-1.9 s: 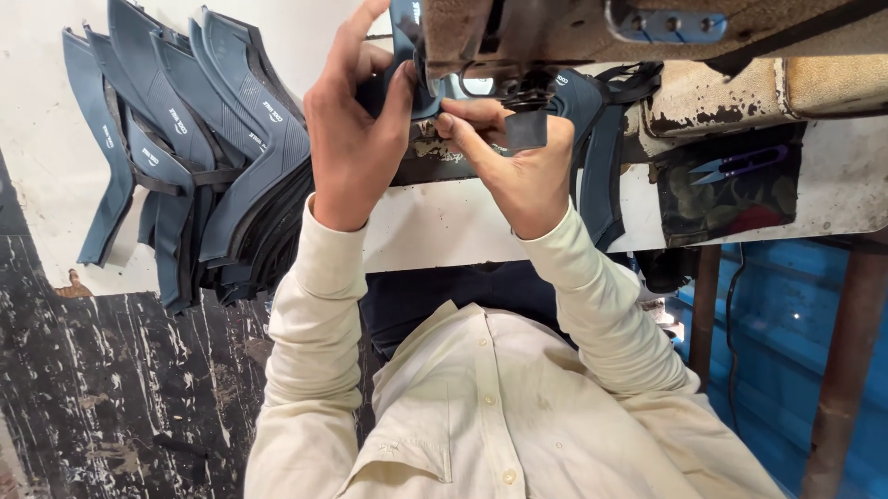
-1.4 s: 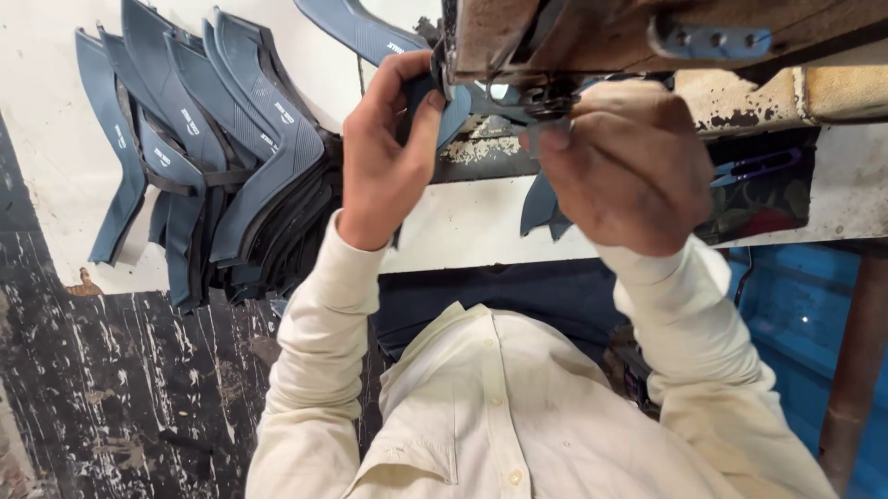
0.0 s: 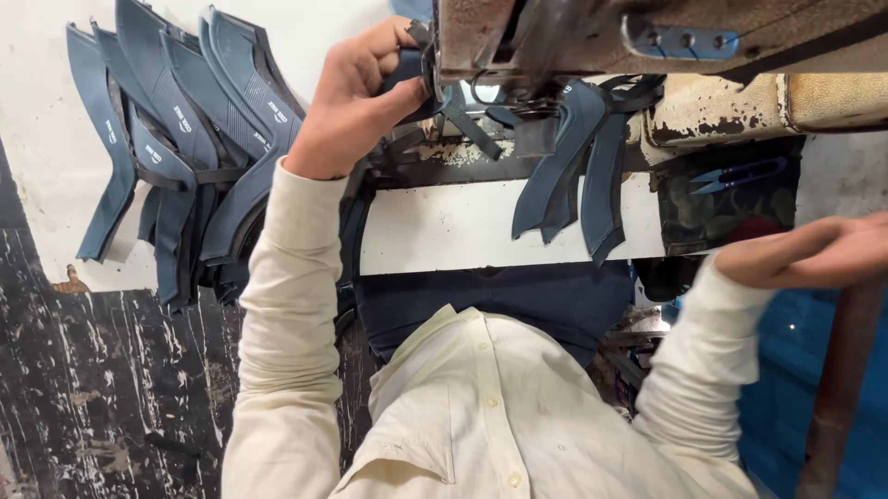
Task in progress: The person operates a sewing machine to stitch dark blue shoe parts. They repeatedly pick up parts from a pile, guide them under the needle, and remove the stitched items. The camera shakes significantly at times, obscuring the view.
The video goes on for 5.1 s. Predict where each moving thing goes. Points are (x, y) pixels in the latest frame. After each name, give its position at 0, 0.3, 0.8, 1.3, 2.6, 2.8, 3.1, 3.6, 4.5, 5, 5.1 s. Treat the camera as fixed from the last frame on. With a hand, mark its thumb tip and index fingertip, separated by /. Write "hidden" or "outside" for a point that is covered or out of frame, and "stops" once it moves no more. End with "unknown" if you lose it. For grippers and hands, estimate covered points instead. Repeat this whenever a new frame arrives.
dark blue shoe part: (413, 76) (423, 97) (433, 122) (439, 116) (377, 33) (377, 33) (377, 33) (377, 33) hidden hidden hidden
dark blue shoe part: (577, 118) (577, 118) (577, 118) (547, 174) (468, 205) (468, 197) (455, 183) (440, 152) (449, 110) (416, 71) (418, 69)
left hand: (432, 89)/(437, 66) (443, 103)/(437, 90) (445, 142)/(421, 94) (442, 180)/(406, 116) (444, 146)/(420, 92) (448, 159)/(415, 100) (456, 228)/(418, 159) (427, 169)/(411, 102) (435, 92)/(427, 45) (426, 79)/(430, 63) (432, 80)/(436, 54)
right hand: (840, 215)/(868, 191) (570, 177)/(575, 151) (467, 132)/(463, 111) (517, 116)/(528, 107) (471, 139)/(468, 119) (471, 135)/(465, 115) (470, 136)/(463, 117) (465, 135)/(462, 116) (494, 132)/(494, 113) unknown

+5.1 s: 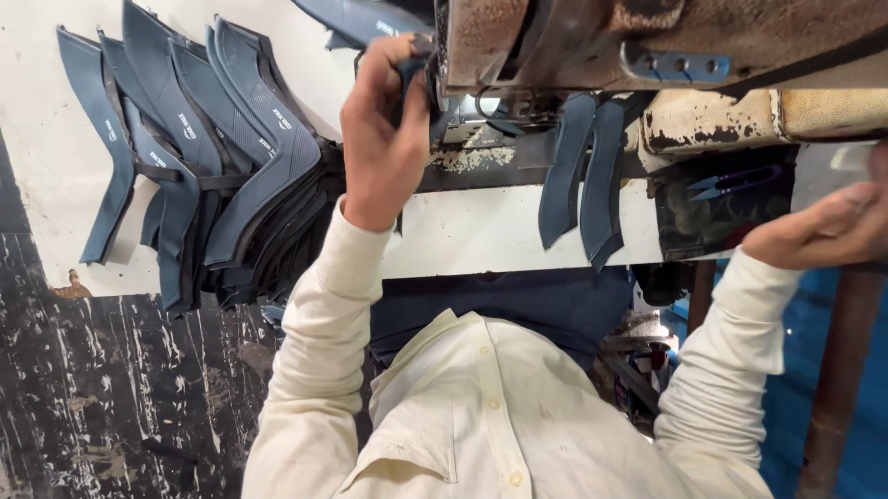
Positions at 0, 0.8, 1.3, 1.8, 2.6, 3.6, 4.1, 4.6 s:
dark blue shoe part: (412, 69) (417, 77) (443, 135) (440, 136) (419, 81) (372, 35) stops
dark blue shoe part: (570, 141) (570, 141) (570, 141) (570, 141) (574, 183) (465, 222) (445, 195) (445, 156)
left hand: (426, 80)/(430, 55) (443, 101)/(441, 88) (441, 134)/(425, 92) (457, 204)/(412, 142) (429, 124)/(412, 62) (435, 143)/(415, 88) (445, 221)/(406, 155) (420, 155)/(407, 89)
right hand: (875, 197)/(881, 164) (667, 196)/(669, 160) (465, 138)/(461, 116) (469, 130)/(466, 113) (539, 191)/(585, 170) (466, 143)/(462, 123) stops

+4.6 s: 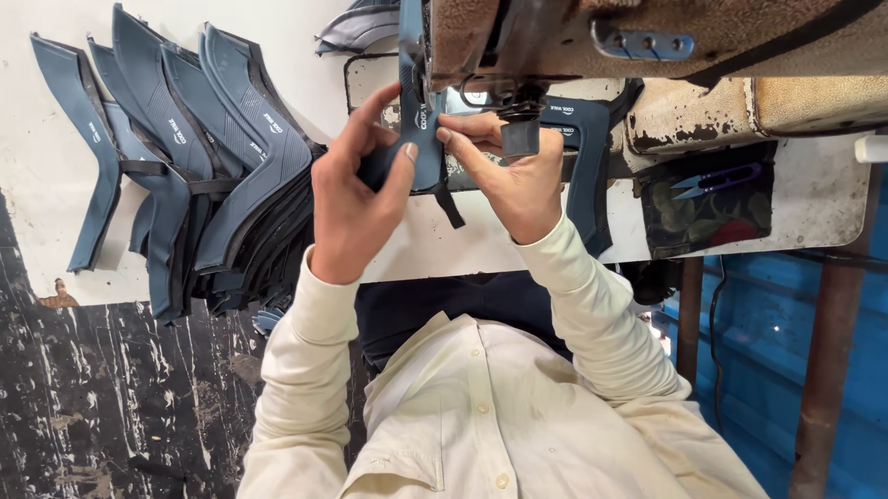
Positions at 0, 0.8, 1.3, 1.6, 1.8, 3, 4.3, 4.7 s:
dark blue shoe part: (420, 146) (430, 109) (392, 71) (430, 110) (407, 99) (423, 135) (372, 71) (372, 71)
dark blue shoe part: (590, 122) (590, 122) (590, 122) (590, 122) (590, 122) (590, 122) (463, 210) (449, 225)
left hand: (406, 151)/(391, 84) (424, 100)/(412, 49) (409, 85)/(410, 62) (422, 107)/(424, 79) (423, 107)/(416, 74) (435, 158)/(399, 111) (447, 196)/(391, 139) (438, 163)/(406, 109)
right hand: (447, 136)/(446, 118) (474, 127)/(473, 113) (880, 203)/(874, 175) (853, 194)/(873, 154) (857, 192)/outside (453, 137)/(449, 115) (471, 229)/(490, 185) (454, 145)/(447, 124)

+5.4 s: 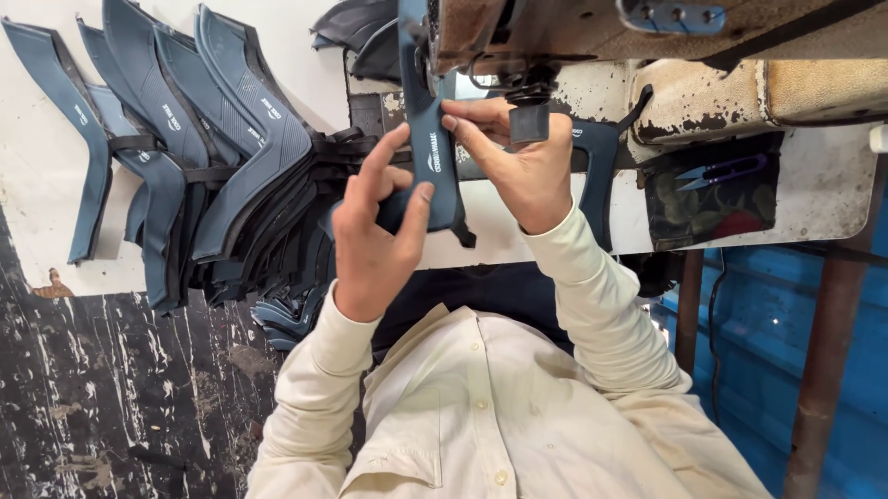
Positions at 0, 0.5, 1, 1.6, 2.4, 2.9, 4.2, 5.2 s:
dark blue shoe part: (433, 166) (429, 120) (425, 81) (405, 76) (401, 72) (416, 95) (435, 115) (388, 92)
dark blue shoe part: (598, 139) (598, 139) (598, 139) (598, 139) (598, 139) (598, 139) (576, 141) (473, 222)
left hand: (423, 190)/(396, 126) (412, 109)/(396, 34) (411, 66)/outside (409, 83)/(407, 54) (412, 92)/(406, 64) (427, 99)/(425, 84) (423, 158)/(390, 92) (443, 196)/(408, 142)
right hand: (456, 123)/(450, 102) (455, 116)/(449, 99) (461, 117)/(455, 98) (871, 211)/(867, 181) (861, 186)/(876, 156) (532, 154)/(527, 130) (562, 152)/(570, 123) (491, 198)/(500, 154)

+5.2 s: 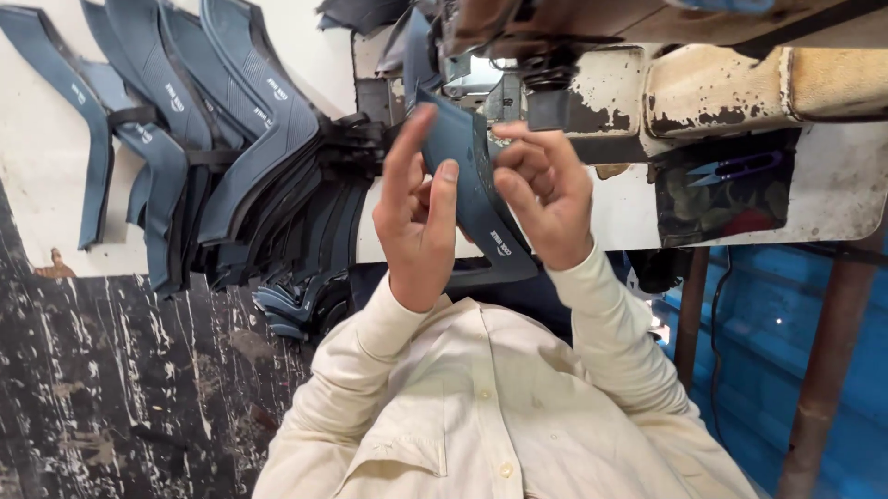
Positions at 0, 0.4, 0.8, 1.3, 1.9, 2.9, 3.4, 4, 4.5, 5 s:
dark blue shoe part: (479, 201) (471, 184) (451, 164) (433, 127) (432, 105) (429, 104) (436, 84) (439, 83) (409, 44) (413, 61)
left hand: (448, 173)/(414, 115) (434, 113)/(413, 64) (447, 183)/(403, 109) (419, 129)/(400, 60) (419, 99)/(415, 33) (420, 106)/(417, 47) (421, 56)/(427, 31) (433, 68)/(436, 40) (422, 46)/(422, 27) (420, 71)/(419, 37)
right hand: (497, 178)/(508, 133) (465, 110)/(459, 87) (466, 108)/(460, 85) (461, 107)/(458, 86) (460, 118)/(448, 110) (453, 134)/(441, 136) (462, 105)/(458, 112) (654, 104)/(653, 93) (875, 187)/(867, 171) (864, 184)/(875, 172)

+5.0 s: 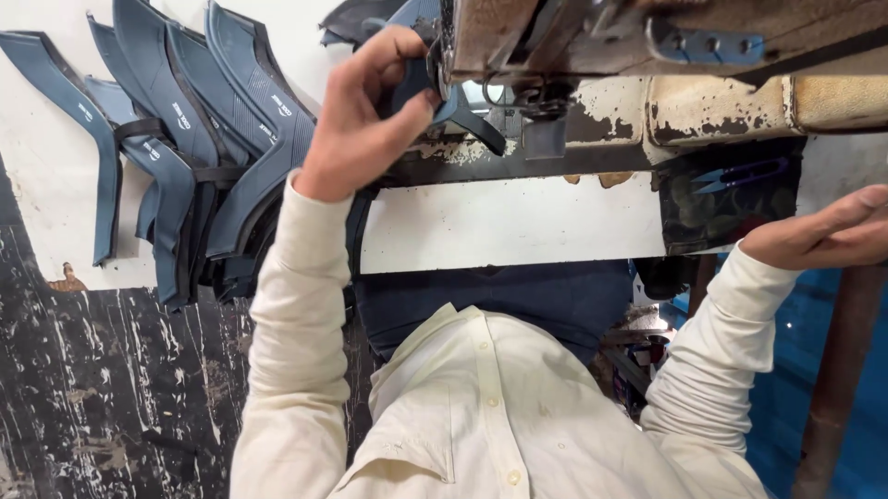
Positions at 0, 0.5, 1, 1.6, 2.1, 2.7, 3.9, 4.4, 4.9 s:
dark blue shoe part: (419, 83) (434, 91) (448, 118) (431, 101) (427, 61) (410, 30) stops
bundle of dark blue shoe parts: (104, 139) (104, 139) (104, 139) (104, 139) (104, 139) (104, 139) (166, 163) (168, 169) (138, 235)
left hand: (427, 96)/(426, 64) (442, 96)/(437, 81) (443, 124)/(424, 82) (432, 156)/(403, 95) (437, 109)/(415, 48) (406, 134)/(362, 76) (210, 196)/(164, 182) (203, 206)/(166, 183) (181, 199)/(162, 175)
right hand: (866, 199)/(876, 187) (538, 165)/(540, 136) (468, 133)/(465, 113) (468, 135)/(464, 115) (524, 180)/(520, 169) (549, 215)/(540, 215) (514, 218)/(514, 222) (509, 218)/(508, 225) (505, 208)/(502, 214)

